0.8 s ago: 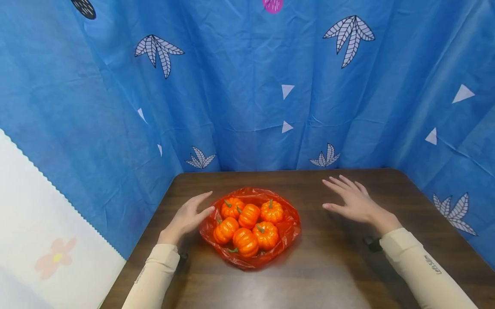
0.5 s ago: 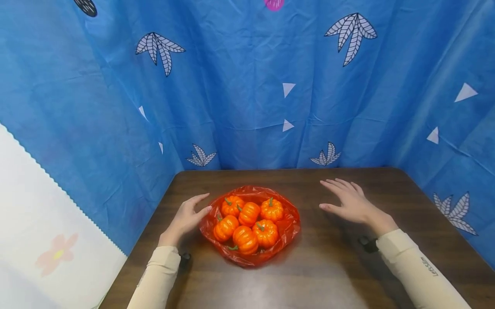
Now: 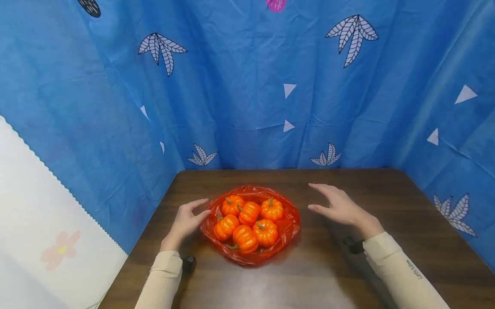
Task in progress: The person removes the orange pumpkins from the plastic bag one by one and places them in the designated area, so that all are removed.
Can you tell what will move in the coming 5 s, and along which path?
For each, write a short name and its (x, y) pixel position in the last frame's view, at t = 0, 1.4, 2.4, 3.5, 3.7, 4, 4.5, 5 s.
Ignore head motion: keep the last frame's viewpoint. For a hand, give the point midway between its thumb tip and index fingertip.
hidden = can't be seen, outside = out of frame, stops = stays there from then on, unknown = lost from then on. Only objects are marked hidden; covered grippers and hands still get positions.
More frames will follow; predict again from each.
right hand: (310, 197) (280, 210) (270, 220) (267, 229) stops

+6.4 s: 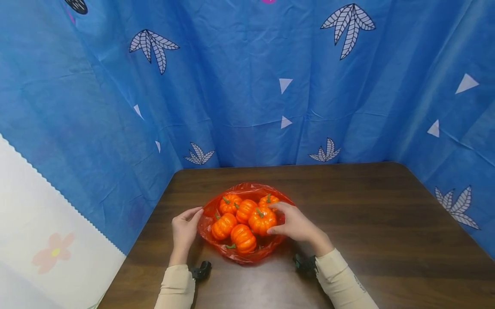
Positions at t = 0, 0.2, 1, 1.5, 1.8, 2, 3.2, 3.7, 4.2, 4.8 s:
small orange pumpkin: (262, 221) (264, 218) (269, 212) (276, 207) (281, 205) (284, 203) (305, 195) (312, 192) (316, 192) (319, 194)
right hand: (266, 221) (268, 219) (273, 212) (280, 206) (284, 204) (288, 202) (311, 194) (318, 191) (323, 191) (326, 193)

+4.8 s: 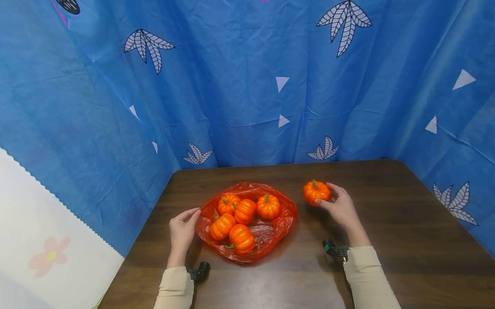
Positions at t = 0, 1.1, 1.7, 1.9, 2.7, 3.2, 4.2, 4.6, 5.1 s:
right hand: (324, 192) (325, 199) (326, 201) (326, 200) (324, 191) (304, 192) (278, 198) (276, 201) (275, 205)

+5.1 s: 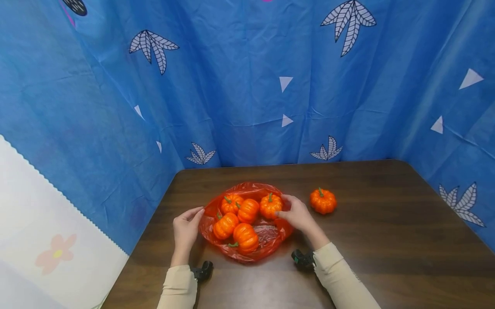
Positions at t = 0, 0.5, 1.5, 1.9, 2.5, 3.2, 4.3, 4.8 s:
small orange pumpkin: (271, 207) (271, 206) (271, 207) (272, 207) (272, 207) (272, 206) (276, 199) (277, 195)

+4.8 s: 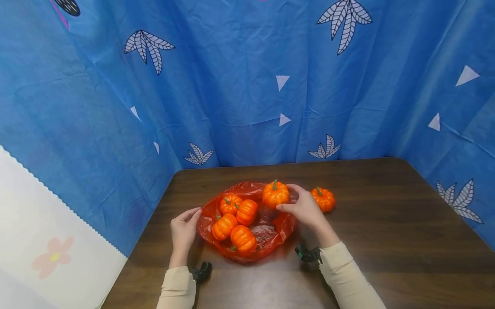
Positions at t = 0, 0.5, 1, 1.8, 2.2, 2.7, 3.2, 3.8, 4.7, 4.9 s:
small orange pumpkin: (275, 195) (280, 191) (288, 187) (307, 182) (315, 180) (326, 181) (335, 182) (344, 185) (352, 191) (352, 193)
right hand: (282, 196) (287, 193) (295, 189) (314, 183) (323, 183) (334, 183) (344, 185) (353, 188) (362, 195) (362, 197)

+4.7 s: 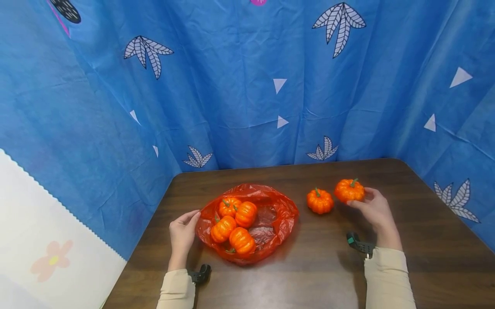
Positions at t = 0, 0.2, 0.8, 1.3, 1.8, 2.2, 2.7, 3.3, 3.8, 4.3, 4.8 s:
right hand: (360, 195) (360, 198) (360, 202) (359, 204) (358, 204) (357, 204) (360, 203) (354, 189) (321, 187) (285, 199) (260, 216)

